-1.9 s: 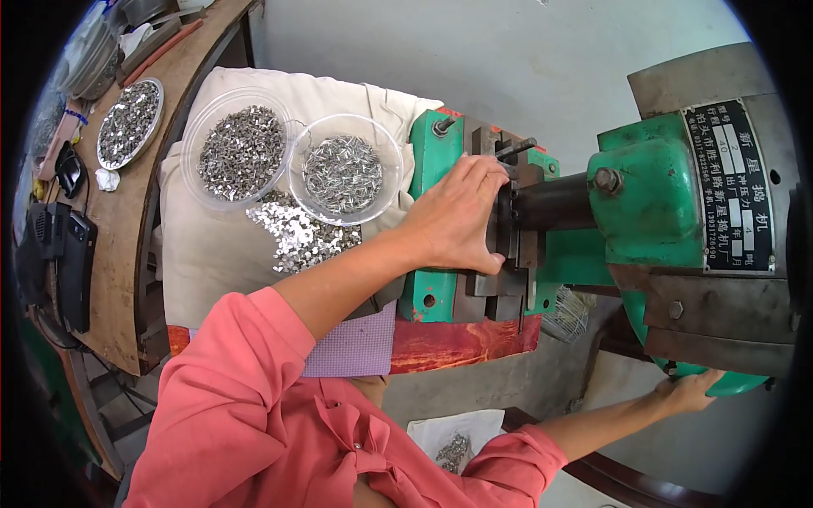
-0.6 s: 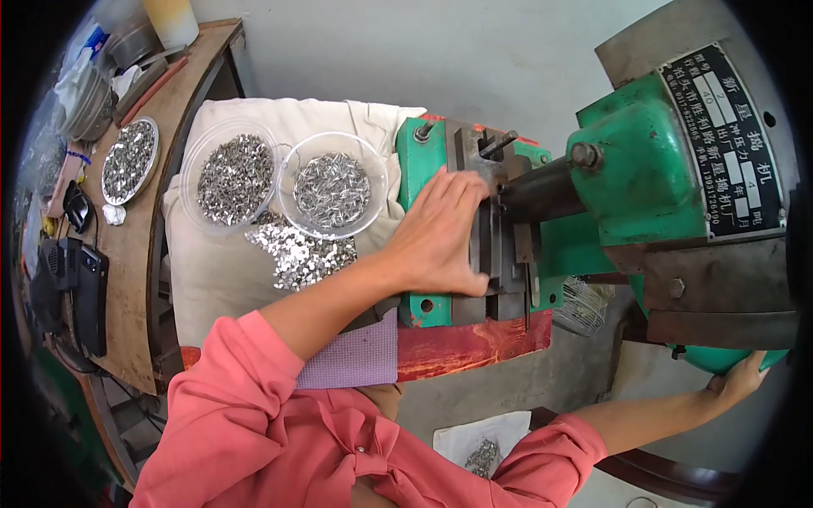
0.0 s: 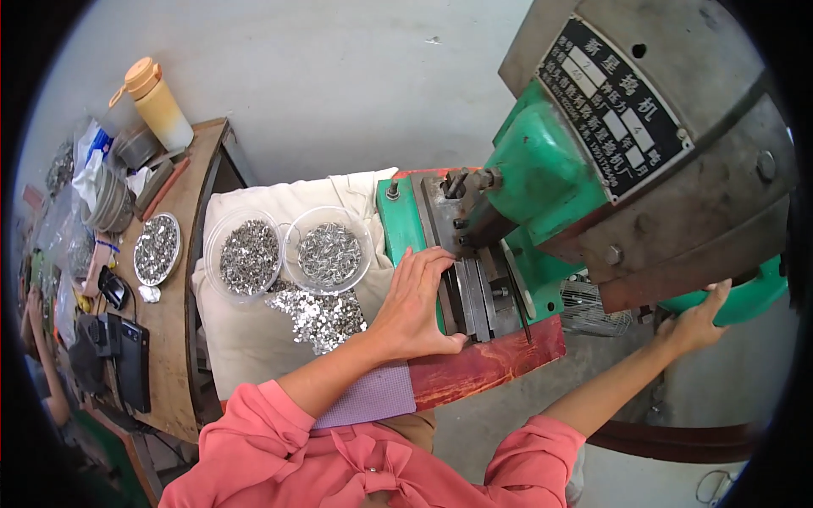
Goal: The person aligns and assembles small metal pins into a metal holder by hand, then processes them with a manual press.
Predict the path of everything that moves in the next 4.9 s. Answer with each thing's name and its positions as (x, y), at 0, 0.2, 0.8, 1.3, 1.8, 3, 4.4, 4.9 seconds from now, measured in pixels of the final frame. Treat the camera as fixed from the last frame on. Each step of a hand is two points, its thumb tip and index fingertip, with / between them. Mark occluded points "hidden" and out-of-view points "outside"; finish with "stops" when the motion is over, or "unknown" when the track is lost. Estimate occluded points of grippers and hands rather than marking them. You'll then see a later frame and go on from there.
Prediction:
perforated metal holder bar: (471, 300) (471, 297) (468, 294) (464, 292) (469, 295) (506, 381) (302, 381) (308, 378)
flat dark metal cover strip: hidden hidden hidden hidden hidden (500, 381) (283, 372) (378, 371)
green press handwheel: (730, 286) (734, 284) (675, 284) stops
left hand: (457, 337)/(451, 263) (455, 335)/(447, 260) (454, 334)/(457, 250) (452, 331)/(454, 249) (454, 329)/(454, 250) (369, 388)/(376, 362) (284, 388)/(291, 369) (286, 388)/(292, 368)
right hand: (725, 281)/(719, 280) (673, 286)/(687, 299) (503, 277)/(498, 285) (497, 277)/(492, 290) (505, 310)/(511, 306) (515, 404)/(513, 395) (320, 390)/(317, 371) (399, 389)/(403, 373)

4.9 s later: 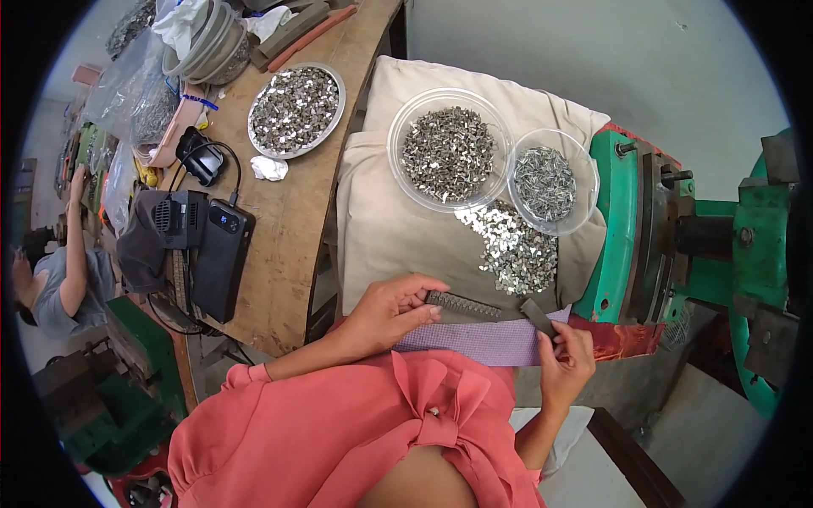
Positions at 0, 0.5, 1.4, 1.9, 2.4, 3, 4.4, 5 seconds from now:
perforated metal holder bar: (462, 306) (461, 305) (443, 321) (454, 168) (464, 183) (464, 330) (458, 324) (458, 324)
flat dark metal cover strip: (540, 320) (553, 334) stops
left hand: (433, 313)/(444, 289) (432, 308)/(437, 287) (424, 300)/(444, 310) (405, 177)/(430, 163) (410, 190)/(429, 180) (443, 310)/(446, 326) (432, 302)/(434, 292) (442, 297)/(446, 289)
right hand: (538, 337)/(552, 324) (475, 328)/(490, 299) (461, 329)/(455, 303) (501, 318)/(515, 299) (507, 330)/(520, 317) (482, 340)/(489, 318) (490, 303)/(492, 295) (477, 302)/(482, 297)

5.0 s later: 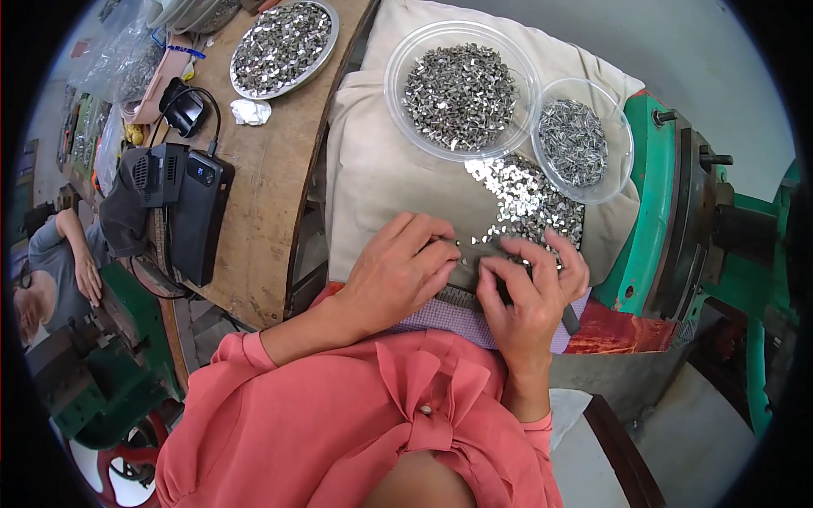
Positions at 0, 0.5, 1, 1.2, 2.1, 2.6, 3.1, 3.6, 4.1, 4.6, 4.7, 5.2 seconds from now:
left hand: (446, 266)/(450, 256) (446, 262)/(449, 253) (434, 299)/(432, 288) (435, 299)/(435, 288) (444, 307)/(449, 289) (453, 305)/(454, 295) (438, 257)/(449, 247) (452, 245)/(454, 237) (446, 304)/(444, 296) (448, 308)/(450, 292) (453, 307)/(452, 292) (446, 307)/(446, 287)
right hand: (486, 275)/(492, 269) (482, 291)/(485, 284) (473, 268)/(476, 261) (476, 265)/(480, 258) (480, 271)/(482, 265) (489, 297)/(491, 289) (479, 257)/(481, 246) (486, 311)/(488, 304) (475, 310)/(480, 304) (484, 301)/(488, 296) (496, 294)/(501, 288) (496, 254)/(500, 246)

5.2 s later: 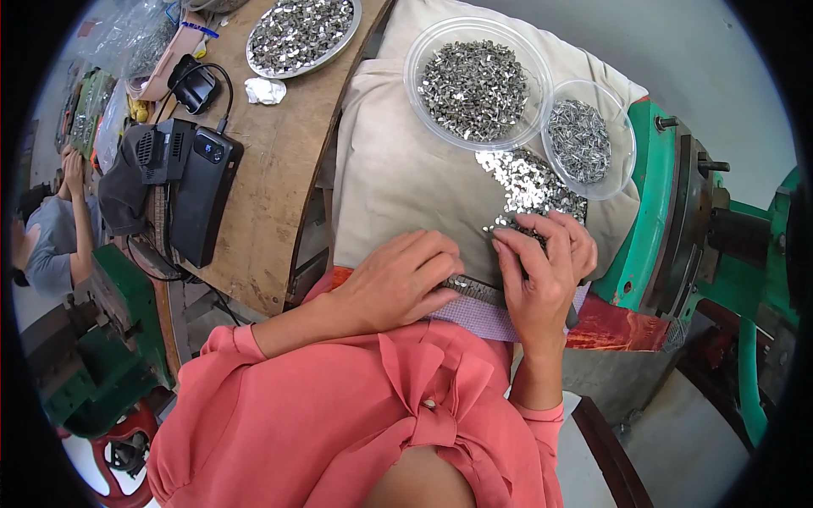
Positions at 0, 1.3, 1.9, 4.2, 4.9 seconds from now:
perforated metal holder bar: (475, 290) (479, 286) (478, 286) (487, 292) (491, 296)
right hand: (501, 245)/(505, 237) (479, 302)/(482, 295) (482, 302)/(487, 296) outside outside

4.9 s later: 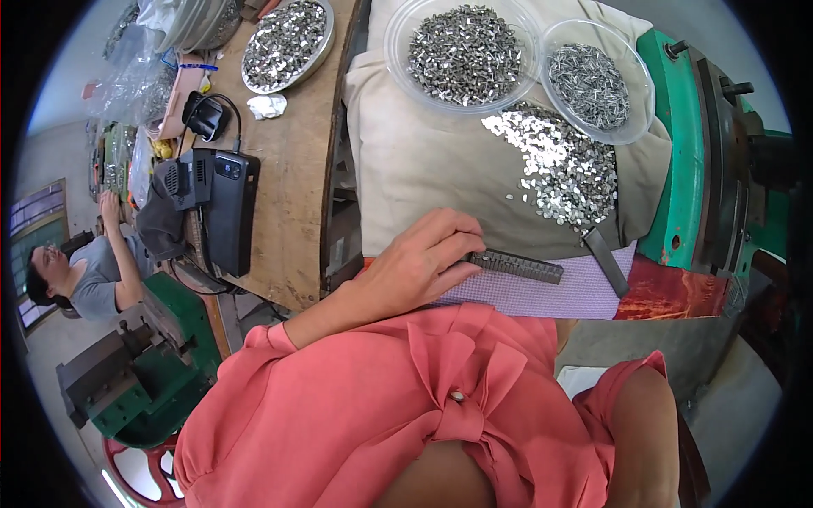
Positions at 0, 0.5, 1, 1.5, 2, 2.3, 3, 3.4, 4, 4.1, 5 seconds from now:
perforated metal holder bar: (516, 265) (497, 264) (500, 268) (498, 268) (498, 273) (502, 268) (504, 268) (512, 267) (492, 262) (496, 264) (504, 269)
left hand: (468, 273)/(477, 249) (450, 272)/(460, 247) (453, 278)/(460, 251) (453, 282)/(464, 250) (458, 288)/(462, 255) (453, 276)/(456, 259) (474, 279)/(477, 257) (487, 270)/(484, 256) (467, 270)/(459, 249) (471, 269)/(465, 253) (474, 278)/(472, 255)

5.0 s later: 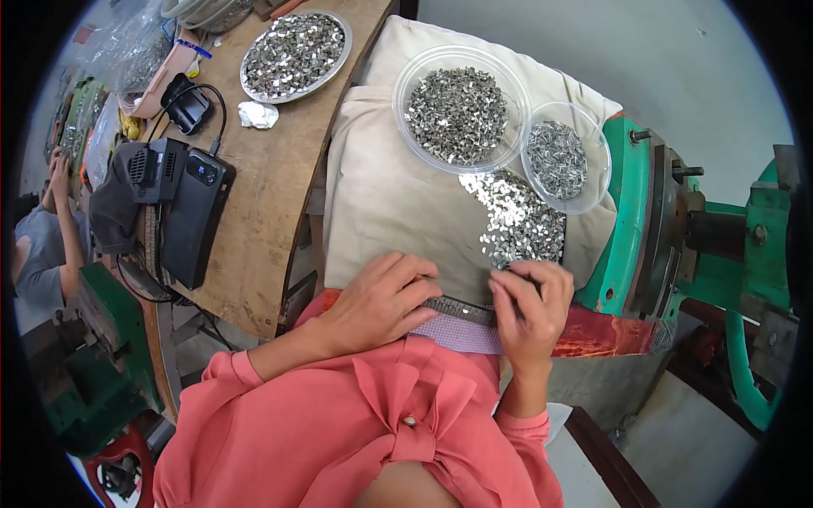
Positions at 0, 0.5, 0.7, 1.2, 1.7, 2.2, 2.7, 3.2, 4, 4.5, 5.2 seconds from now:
perforated metal holder bar: (459, 310) (452, 305) (458, 307) (463, 308) (454, 307) (462, 308) (454, 306) (455, 307) (467, 309) (470, 309) (475, 311)
left hand: (429, 315)/(432, 295) (425, 314)/(425, 292) (442, 318)/(441, 302) (448, 315)/(442, 304) (436, 322)/(439, 297) (450, 313)/(449, 304) (437, 320)/(443, 295) (439, 321)/(444, 299) (454, 313)/(451, 306) (457, 319)/(459, 306) (460, 319)/(459, 306)
right hand: (493, 285)/(499, 276) (490, 257)/(497, 249) (490, 255)/(498, 249) (483, 307)/(487, 301) (500, 267)/(503, 256) (490, 255)/(495, 251) (472, 313)/(479, 306) (496, 265)/(499, 260) (500, 296)/(504, 291) (501, 275)/(505, 271) (489, 313)/(493, 309)

